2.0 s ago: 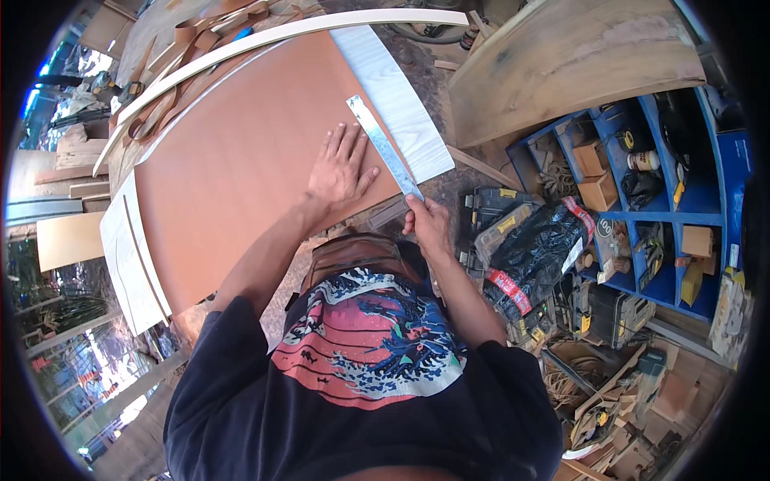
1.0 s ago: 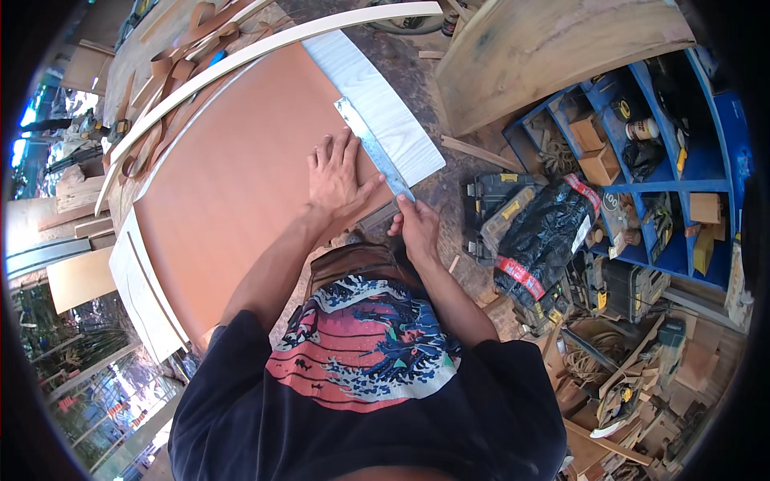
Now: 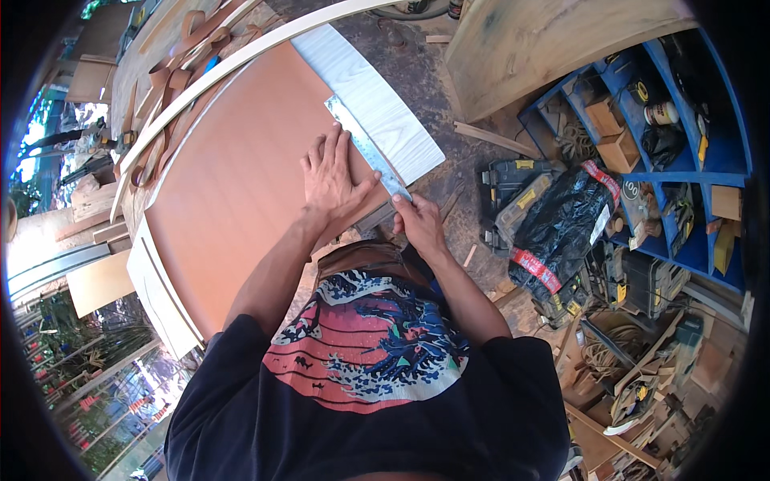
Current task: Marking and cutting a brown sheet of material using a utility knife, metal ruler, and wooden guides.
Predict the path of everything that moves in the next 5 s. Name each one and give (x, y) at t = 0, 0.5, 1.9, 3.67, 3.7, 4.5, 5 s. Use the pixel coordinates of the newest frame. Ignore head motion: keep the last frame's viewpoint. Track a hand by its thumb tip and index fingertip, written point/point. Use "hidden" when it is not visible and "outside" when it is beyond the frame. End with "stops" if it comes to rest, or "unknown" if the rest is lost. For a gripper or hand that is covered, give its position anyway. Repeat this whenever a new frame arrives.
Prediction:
metal try square with dark handle: (369, 149) (370, 150) (379, 151) (381, 154) (384, 155) (385, 155) (392, 154)
left hand: (373, 177)/(344, 133) (374, 178)/(346, 134) (375, 211)/(353, 145) (382, 162)/(344, 113) unknown
right hand: (397, 196)/(394, 209) (398, 198)/(396, 213) (401, 199)/(399, 209) (407, 202)/(400, 213) (406, 202)/(400, 213) (408, 204)/(401, 212) (323, 138)/(324, 102)

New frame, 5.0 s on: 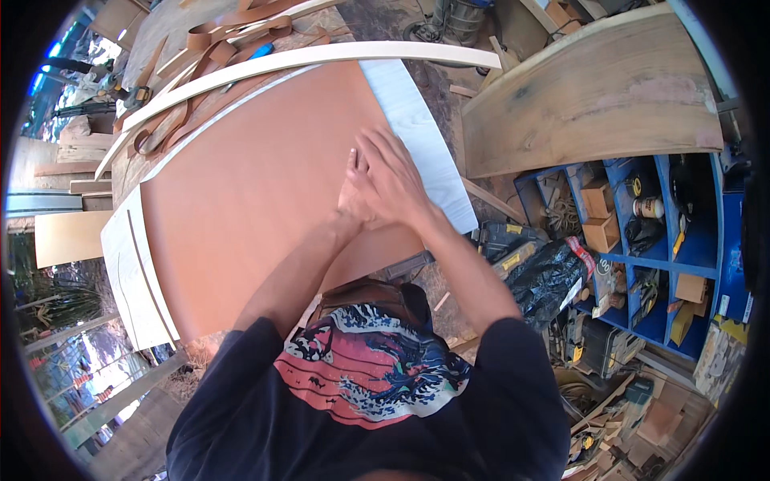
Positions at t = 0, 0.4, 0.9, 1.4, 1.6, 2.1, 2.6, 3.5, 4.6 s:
metal try square with dark handle: (415, 199) (421, 200) (420, 203) (416, 204) (413, 204) (413, 195) (425, 186) (268, 250) (187, 203)
left hand: (408, 210)/(396, 158) (429, 213)/(406, 158) (424, 217)/(402, 163) (418, 214)/(396, 158) (416, 213)/(394, 157) (419, 206)/(397, 152) unknown
right hand: (362, 169)/(371, 134) (359, 123)/(375, 91) (355, 117)/(369, 81) unknown

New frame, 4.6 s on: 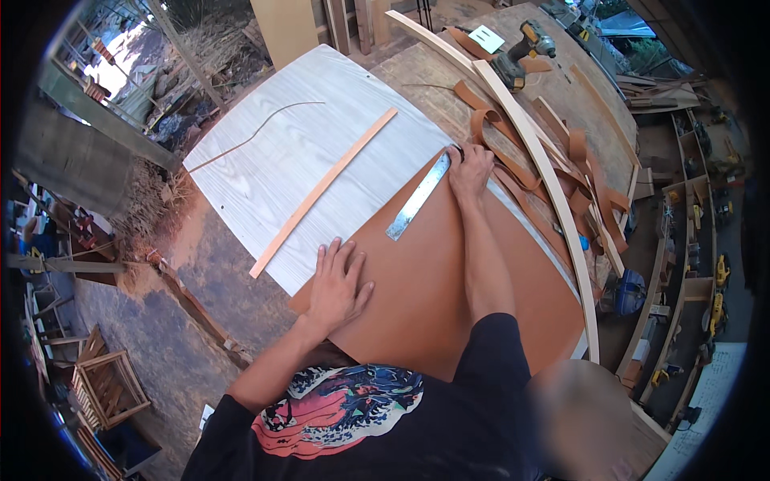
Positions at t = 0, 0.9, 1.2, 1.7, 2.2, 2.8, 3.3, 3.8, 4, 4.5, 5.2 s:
metal try square with dark handle: (419, 197) (421, 193) (421, 194) (419, 190) (420, 190) (418, 191) (419, 190) (416, 187) (427, 186) (423, 181) (431, 181)
left hand: (372, 285)/(361, 252) (375, 286)/(365, 253) (375, 287)/(365, 254) (374, 288)/(364, 254) (374, 288)/(364, 254) (374, 288)/(365, 254) (374, 288)/(365, 254) (416, 256)/(417, 227) (427, 257)/(421, 223) (419, 262)/(415, 226) (424, 263)/(415, 223)
right hand: (455, 148)/(461, 144) (468, 160)/(471, 150) (479, 171)/(481, 162) (476, 173)/(479, 168) (474, 172)/(476, 168) (474, 172)/(476, 168) (479, 177)/(477, 169) (481, 173)/(478, 165) (487, 174)/(484, 168) stops

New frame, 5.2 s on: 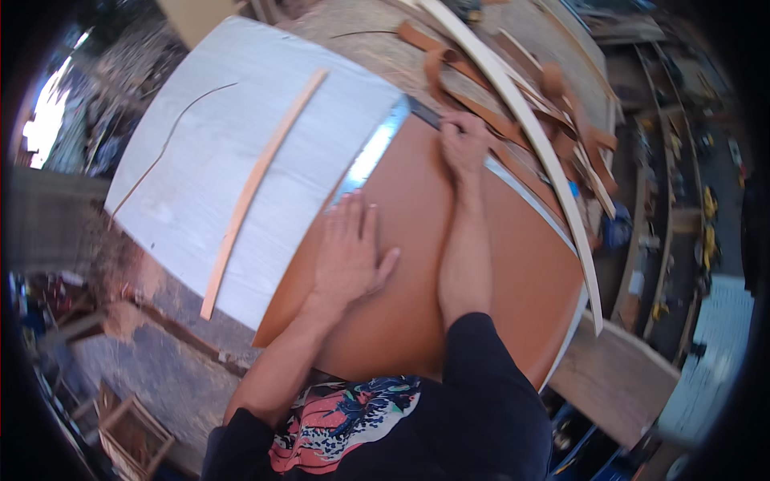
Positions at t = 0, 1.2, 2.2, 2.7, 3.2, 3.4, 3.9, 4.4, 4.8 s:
metal try square with dark handle: (374, 149) (350, 139) stops
wooden pencil: hidden hidden hidden hidden hidden hidden hidden (543, 410) (523, 473)
left hand: (388, 250)/(366, 206) (373, 231)/(349, 189) (353, 169)/(331, 133) (402, 340)/(400, 336) (478, 374)/(484, 369) (493, 363)/(499, 355) (481, 381)/(482, 374) (524, 374)/(528, 368) (564, 377)/(566, 368)
right hand: (445, 122)/(438, 120) (469, 367)/(474, 365) (536, 436)/(536, 433) (563, 399)/(561, 397) (565, 390)/(563, 390) (560, 393)/(557, 392) (565, 390)/(562, 389) (533, 416)/(529, 418) (523, 464)/(518, 473)

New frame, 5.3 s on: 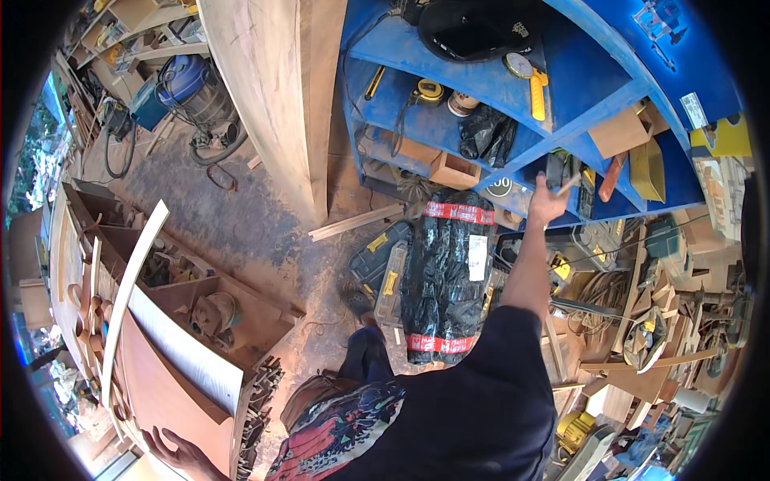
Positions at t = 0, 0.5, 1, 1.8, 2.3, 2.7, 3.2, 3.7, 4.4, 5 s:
wooden pencil: (568, 185) (355, 440) outside (249, 467) outside outside hidden hidden hidden hidden
dark gray hand-crank pencil sharpener: (556, 168) (293, 406) outside outside outside outside outside outside outside outside
left hand: (165, 425)/(153, 428) (319, 421)/(254, 378) (286, 473)/(223, 479) (279, 477)/outside outside outside outside outside outside/(293, 477) outside/(289, 477)
right hand: (541, 175)/(564, 182) (311, 418)/(311, 398) outside outside/(220, 452) outside/(233, 468) outside/(280, 474) outside/(290, 470) (295, 480)/(292, 475) (284, 470)/(285, 467) (276, 470)/(279, 467)

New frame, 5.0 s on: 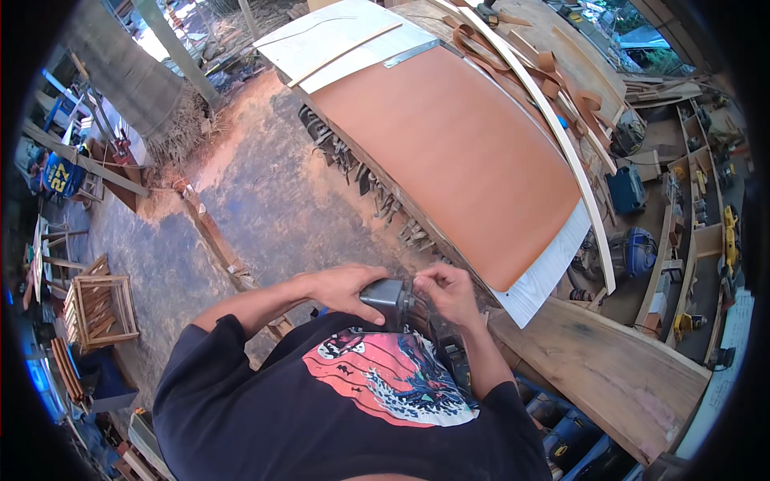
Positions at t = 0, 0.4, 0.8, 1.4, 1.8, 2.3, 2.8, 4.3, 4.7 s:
wooden pencil: hidden hidden hidden hidden hidden hidden hidden (492, 250) (460, 170)
dark gray hand-crank pencil sharpener: (385, 303) (377, 291) (376, 292) (369, 290) (375, 279) (423, 313) (536, 400) hidden hidden
left hand: (378, 324)/(385, 286) (375, 307)/(387, 272) (368, 315)/(386, 281) (358, 311)/(381, 278) (354, 298)/(383, 271) (398, 319)/(434, 290) (508, 363)/(534, 321) (484, 205)/(497, 211) (433, 132)/(451, 140)
right hand: (414, 291)/(413, 292) (407, 316)/(405, 312) (410, 290)/(409, 291) (396, 299)/(395, 301) (386, 305)/(386, 307) (460, 313)/(466, 308) (531, 404)/(544, 397) (545, 383)/(551, 381) (429, 206)/(469, 174)

